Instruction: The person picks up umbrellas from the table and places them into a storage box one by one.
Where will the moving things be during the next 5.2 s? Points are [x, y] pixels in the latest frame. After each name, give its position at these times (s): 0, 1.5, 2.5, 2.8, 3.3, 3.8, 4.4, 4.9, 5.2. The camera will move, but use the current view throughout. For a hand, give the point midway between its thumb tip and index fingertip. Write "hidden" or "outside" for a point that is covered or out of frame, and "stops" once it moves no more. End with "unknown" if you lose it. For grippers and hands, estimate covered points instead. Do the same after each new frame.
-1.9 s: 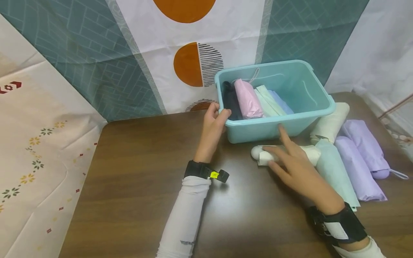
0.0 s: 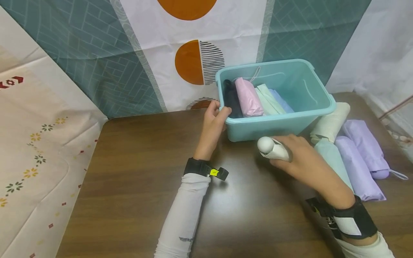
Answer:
cream folded umbrella with round white handle: [279, 150] [277, 152] [276, 153] [277, 152] [277, 150] [285, 147] [298, 141] [319, 120] [318, 109]
right hand: [269, 151] [275, 136] [265, 151] [265, 155] [264, 154] [273, 145] [287, 136] [306, 115] [306, 104]

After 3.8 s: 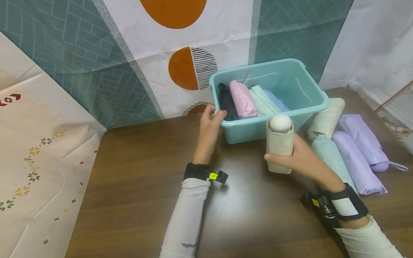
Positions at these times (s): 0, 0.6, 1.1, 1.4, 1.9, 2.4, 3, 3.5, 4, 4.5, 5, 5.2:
cream folded umbrella with round white handle: [279, 145] [292, 139] [310, 117] [309, 107] [298, 94] [287, 91] [282, 83] [271, 84] [264, 92] [262, 94] stops
right hand: [269, 145] [282, 135] [299, 113] [298, 102] [287, 88] [276, 88] [269, 80] [260, 81] [261, 92] stops

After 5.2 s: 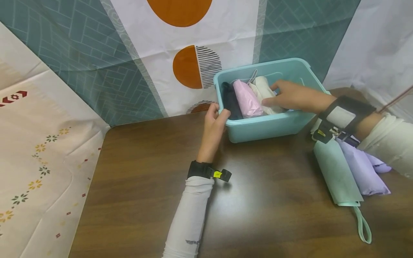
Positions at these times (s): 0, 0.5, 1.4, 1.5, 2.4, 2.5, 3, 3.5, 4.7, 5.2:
right hand: [265, 94] [265, 96] [264, 94] [264, 94] [265, 89] [266, 89] [276, 89] [326, 93] [329, 128] [321, 139]

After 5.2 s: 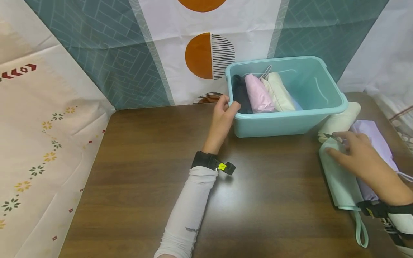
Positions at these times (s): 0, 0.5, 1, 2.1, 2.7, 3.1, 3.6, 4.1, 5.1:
mint green folded umbrella with wrist strap: [341, 174] [341, 177] [338, 178] [300, 167] [301, 169] [298, 167] [297, 167] [290, 165] [299, 152]
right hand: [330, 142] [323, 149] [318, 151] [316, 147] [306, 158] [310, 158] [292, 169] [287, 167] [296, 147]

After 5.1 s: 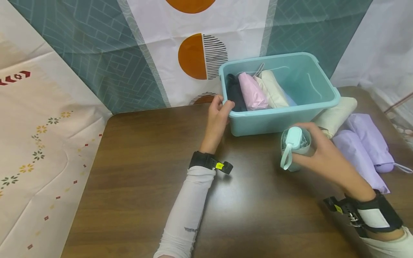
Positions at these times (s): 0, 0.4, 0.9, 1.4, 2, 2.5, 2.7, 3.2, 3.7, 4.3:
mint green folded umbrella with wrist strap: [294, 148] [283, 144] [283, 145] [283, 146] [283, 144] [296, 146] [309, 144] [324, 131] [332, 75] [308, 62]
right hand: [290, 143] [283, 136] [284, 135] [285, 135] [279, 134] [291, 132] [306, 128] [320, 112] [324, 52] [299, 48]

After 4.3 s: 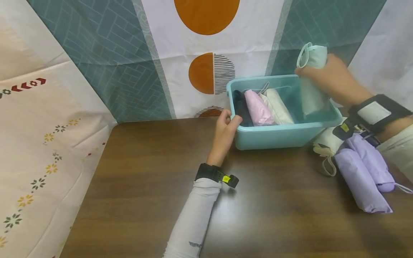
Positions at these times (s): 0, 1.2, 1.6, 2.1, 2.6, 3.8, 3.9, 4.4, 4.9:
mint green folded umbrella with wrist strap: [313, 82] [302, 103] [298, 107] [302, 110] stops
right hand: [304, 69] [290, 99] [295, 106] [298, 98] [311, 91] [320, 120] [322, 126] [327, 144] [337, 158]

